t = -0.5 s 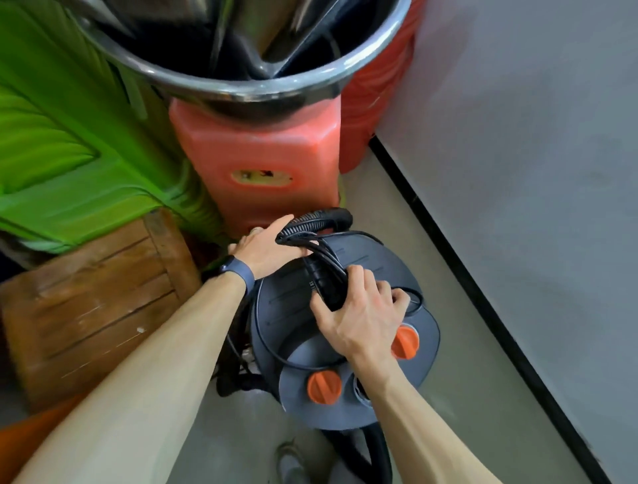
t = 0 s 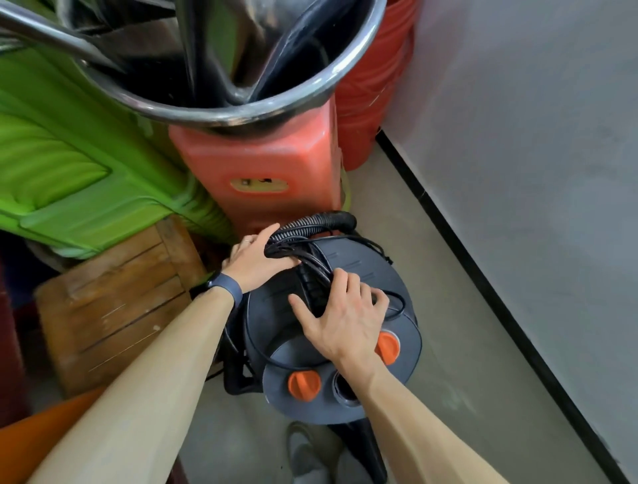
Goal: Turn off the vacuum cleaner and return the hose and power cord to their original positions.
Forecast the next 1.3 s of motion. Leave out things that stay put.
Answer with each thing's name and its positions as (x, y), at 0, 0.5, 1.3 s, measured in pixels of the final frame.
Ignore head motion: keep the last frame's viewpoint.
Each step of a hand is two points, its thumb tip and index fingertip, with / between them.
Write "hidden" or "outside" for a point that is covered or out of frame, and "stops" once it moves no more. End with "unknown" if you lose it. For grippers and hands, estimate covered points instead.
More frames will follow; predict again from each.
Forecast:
black coiled power cord: (314, 264) (309, 272) (321, 278)
left hand: (298, 259)/(279, 224) (285, 307)/(272, 235) (312, 241)/(284, 218)
right hand: (298, 293)/(335, 283) (310, 295)/(345, 275) (356, 294)/(370, 270)

